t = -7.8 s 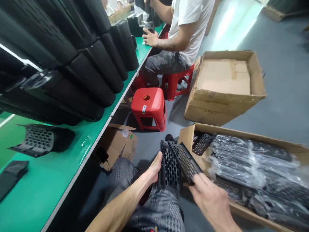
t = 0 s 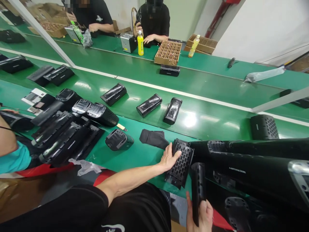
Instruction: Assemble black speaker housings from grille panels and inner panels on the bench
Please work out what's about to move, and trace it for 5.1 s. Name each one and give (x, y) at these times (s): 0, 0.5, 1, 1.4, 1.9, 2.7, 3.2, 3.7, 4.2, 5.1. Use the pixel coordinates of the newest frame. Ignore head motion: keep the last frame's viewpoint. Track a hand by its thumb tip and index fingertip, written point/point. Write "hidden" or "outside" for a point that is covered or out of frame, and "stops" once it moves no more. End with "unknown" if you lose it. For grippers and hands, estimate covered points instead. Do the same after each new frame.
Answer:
stack of black grille panels: (180, 164) (175, 161) (176, 162) (176, 162) (176, 162) (176, 162) (171, 170) (167, 174) stops
black perforated grille panel: (198, 190) (190, 194) (157, 185) (136, 172) (130, 168) (131, 165) stops
black speaker housing with end cap: (119, 140) (119, 140) (119, 140) (119, 140) (121, 140) (102, 142) stops
left hand: (181, 152)/(171, 143) (172, 150)/(167, 145) (169, 150)/(169, 153) (140, 145)/(140, 154) (126, 152)/(113, 139) (109, 153)/(100, 154) (164, 171)/(161, 164) (159, 164)/(155, 164) (143, 144)/(144, 142) (151, 141)/(151, 140)
right hand: (203, 201)/(202, 199) (202, 203)/(200, 202) (175, 190)/(176, 189) (154, 170)/(151, 169) (143, 166)/(143, 161) (155, 165)/(165, 152) (177, 180)/(182, 164) (175, 179)/(185, 173) (162, 145)/(163, 146) (161, 139)/(164, 144)

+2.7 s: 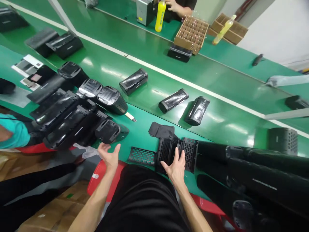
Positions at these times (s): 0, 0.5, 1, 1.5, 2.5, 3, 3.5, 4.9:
stack of black grille panels: (168, 153) (181, 166) (182, 170) stops
black perforated grille panel: (142, 156) (142, 156) (142, 156) (142, 156) (142, 156) (142, 156) (142, 156) (161, 156)
black fabric inner sheet: (161, 131) (161, 131) (161, 131) (163, 133) (165, 132) (166, 146) (144, 159) (162, 156)
left hand: (119, 144)/(109, 143) (176, 167)/(171, 159) (169, 159)/(165, 158) (154, 137)/(155, 136) (163, 136)/(163, 134) (162, 142)/(160, 144) (135, 152)/(136, 151) (147, 146)/(144, 143)
right hand: (165, 160)/(176, 148) (186, 175)/(192, 162) (186, 176)/(196, 170) (172, 140)/(173, 141) (175, 136)/(176, 140) (174, 137)/(169, 142) unknown

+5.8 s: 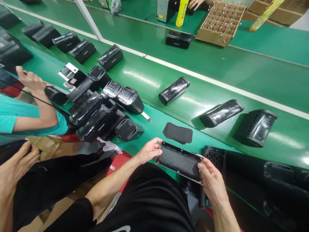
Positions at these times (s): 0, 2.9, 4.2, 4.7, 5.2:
black perforated grille panel: (180, 162) (166, 148) (153, 153) (146, 166) (165, 182)
black speaker housing shell: (257, 128) hidden hidden hidden (194, 229)
black fabric inner sheet: (180, 162) (166, 147) (155, 152) (146, 166) (170, 176)
left hand: (164, 152)/(163, 145) (154, 146)/(176, 133) (122, 121)/(141, 128) outside/(7, 141) (161, 158)/(185, 152)

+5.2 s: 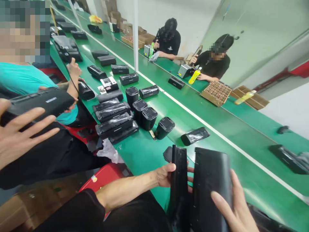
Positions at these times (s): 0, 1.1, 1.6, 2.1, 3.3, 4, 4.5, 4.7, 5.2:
black perforated grille panel: (179, 180) (185, 183) (184, 176) (187, 184) (193, 182) (195, 192) (209, 177) (194, 189) (196, 195)
black speaker housing shell: (211, 188) (197, 178) (195, 171) (194, 177) (199, 174) (191, 183) (209, 179) (202, 191) (201, 186)
left hand: (177, 162)/(193, 165) (188, 168)/(198, 165) (190, 161)/(192, 158) (179, 157)/(184, 141) (183, 160)/(189, 143) (185, 165)/(181, 158) (185, 163)/(188, 175) (192, 169)/(188, 158) (181, 166)/(184, 151)
right hand: (214, 184)/(229, 169) (196, 169)/(209, 159) (186, 186)/(216, 184) (197, 202)/(212, 187) (205, 204)/(224, 191) (215, 195)/(212, 184) (200, 190)/(202, 178) (197, 198)/(206, 180) (210, 214)/(228, 199)

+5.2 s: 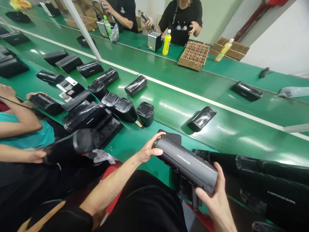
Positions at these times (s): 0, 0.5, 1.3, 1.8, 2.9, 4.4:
black perforated grille panel: (182, 173) (181, 166) (175, 159) (172, 155) (191, 107) (196, 112)
black speaker housing shell: (186, 162) (183, 158) (175, 160) (173, 157) (191, 108) (195, 113)
left hand: (161, 152)/(165, 133) (164, 147)/(165, 136) (162, 141)/(161, 145) (159, 138)/(158, 145) (161, 132)/(161, 134) (158, 136)/(158, 137)
right hand: (197, 185)/(214, 163) (202, 170)/(207, 157) (192, 158)/(196, 150) (186, 153)/(188, 150) (197, 110)/(193, 115) (168, 137)/(166, 140)

